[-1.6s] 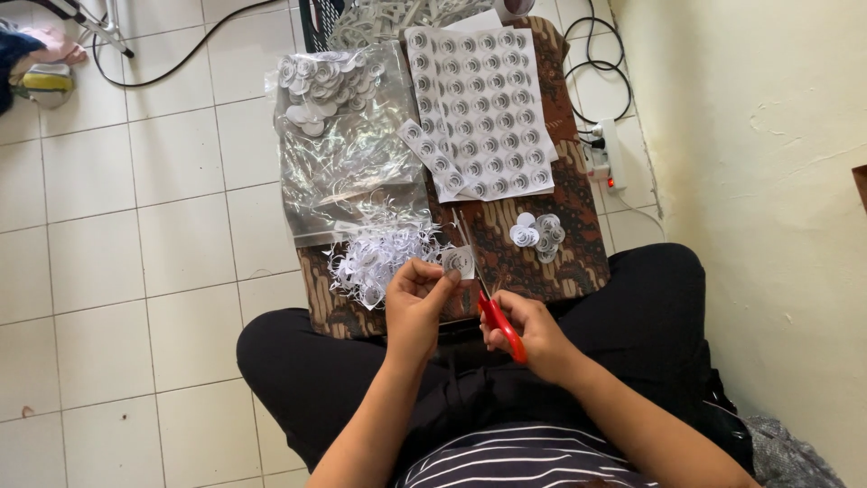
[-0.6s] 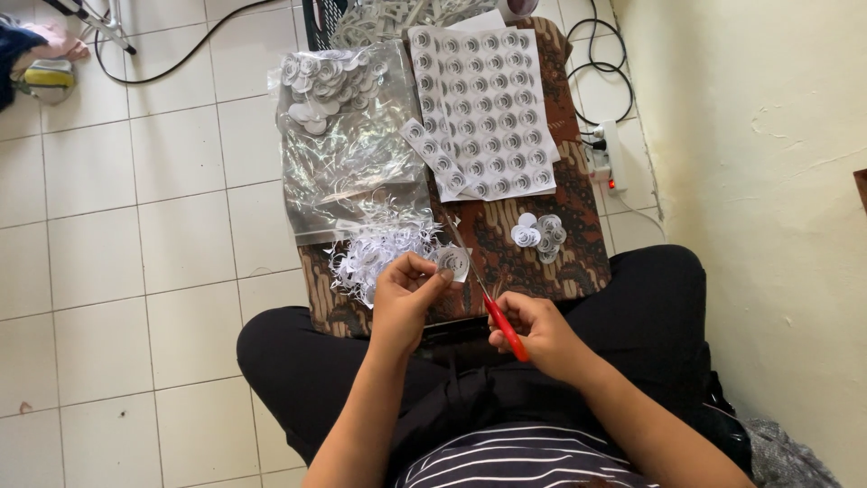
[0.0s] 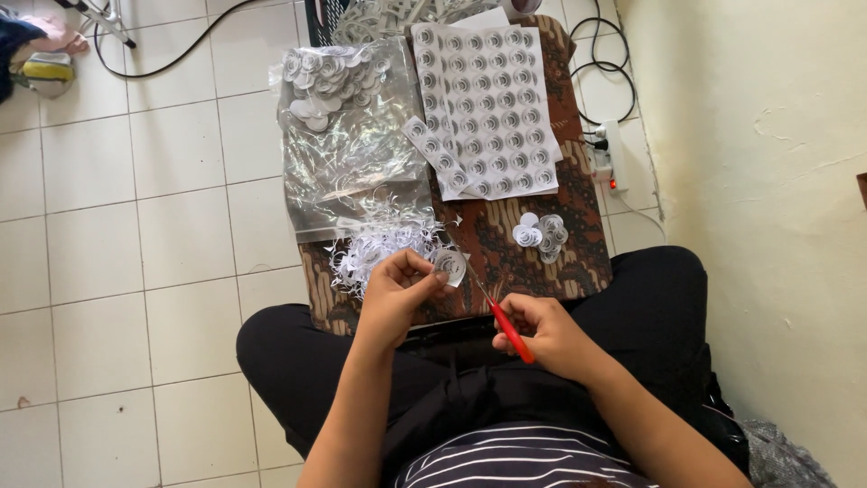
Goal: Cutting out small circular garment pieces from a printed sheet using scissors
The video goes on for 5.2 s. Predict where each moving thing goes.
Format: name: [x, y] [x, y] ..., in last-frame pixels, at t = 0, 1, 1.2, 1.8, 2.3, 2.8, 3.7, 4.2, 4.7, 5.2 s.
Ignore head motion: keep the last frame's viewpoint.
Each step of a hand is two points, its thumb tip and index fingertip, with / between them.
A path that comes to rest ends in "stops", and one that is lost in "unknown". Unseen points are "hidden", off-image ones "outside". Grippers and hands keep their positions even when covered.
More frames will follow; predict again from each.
left hand: [446, 276]/[433, 274] [435, 262]/[428, 260] [443, 257]/[436, 261] [459, 269]/[449, 275] [469, 272]/[455, 275] [460, 273]/[447, 274] [454, 265]/[448, 275] [461, 269]/[453, 277] stops

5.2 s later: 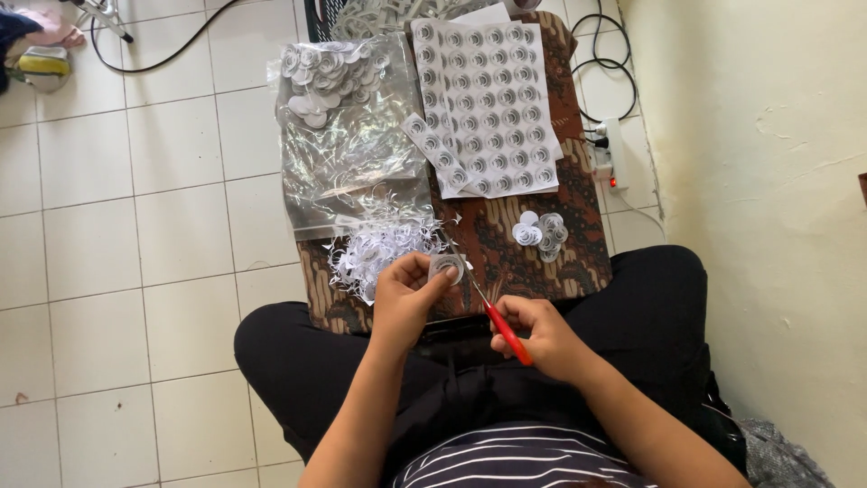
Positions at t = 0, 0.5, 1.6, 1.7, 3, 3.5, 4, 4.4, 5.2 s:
red-handled scissors: [490, 310] [488, 310] [490, 311] [490, 310] [484, 294] [493, 281] [492, 280] [489, 283] [491, 300]
small paper piece with round print: [446, 270] [442, 268] [448, 270] [446, 270] [437, 263] [438, 259] [450, 266] [452, 253] [456, 261]
left hand: [456, 270]/[446, 273] [452, 266]/[443, 270] [456, 271]/[448, 272] [456, 271]/[447, 271] [440, 262]/[434, 260] [436, 260]/[425, 256] [446, 257]/[445, 246] [445, 257]/[439, 238] [451, 267]/[441, 270]
right hand: [485, 344]/[496, 337] [483, 347]/[495, 339] [486, 346]/[496, 340] [486, 346]/[496, 340] [484, 310]/[493, 315] [487, 294]/[492, 304] [485, 294]/[493, 302] [483, 304]/[495, 308] [494, 340]/[489, 330]

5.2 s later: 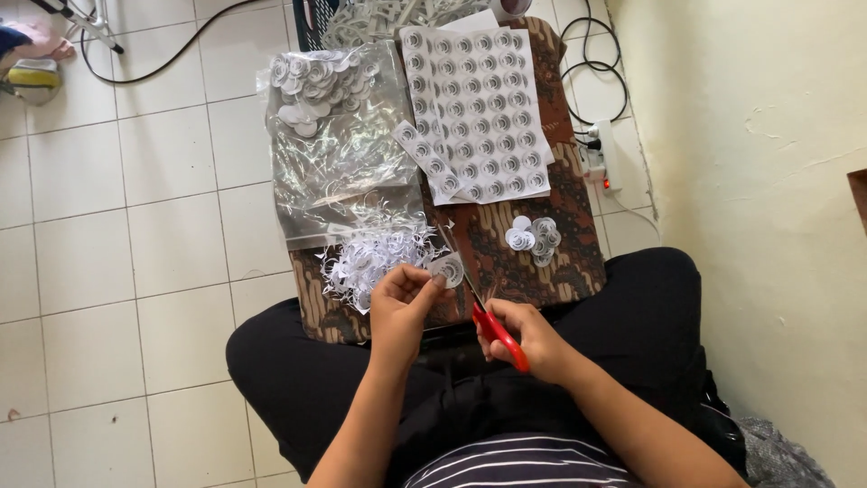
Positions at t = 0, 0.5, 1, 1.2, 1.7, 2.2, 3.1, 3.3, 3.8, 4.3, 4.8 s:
right hand: [485, 352]/[481, 340] [490, 354]/[485, 338] [487, 357]/[492, 342] [488, 356]/[495, 344] [487, 357]/[495, 347] [485, 358]/[499, 349] [490, 343]/[488, 336] [484, 346]/[486, 337] [479, 351]/[482, 341] [478, 367]/[481, 351] [480, 366]/[483, 348]

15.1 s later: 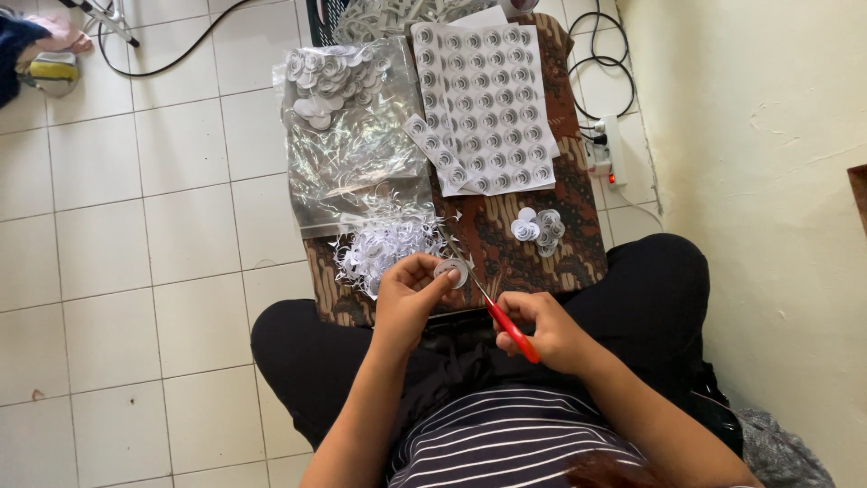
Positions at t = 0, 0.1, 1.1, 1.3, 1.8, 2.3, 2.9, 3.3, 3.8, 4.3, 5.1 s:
red-handled scissors: [493, 308] [493, 308] [482, 291] [480, 293] [480, 292] [508, 264] [522, 246] stops
small paper piece with round print: [451, 272] [451, 273] [441, 253] [443, 256] [442, 258] [473, 283] [496, 266] stops
left hand: [458, 271]/[450, 270] [458, 271]/[450, 270] [442, 252]/[439, 251] [441, 254]/[438, 253] [441, 255]/[439, 254] [473, 282]/[469, 280] [466, 236]/[468, 215] [450, 254]/[457, 244] [435, 243]/[436, 234] [452, 252]/[441, 238] [441, 256]/[440, 251]
right hand: [490, 344]/[499, 335] [489, 343]/[499, 336] [480, 309]/[491, 319] [477, 307]/[486, 317] [476, 305]/[484, 316] [488, 285]/[495, 280] [500, 266]/[509, 259] stops

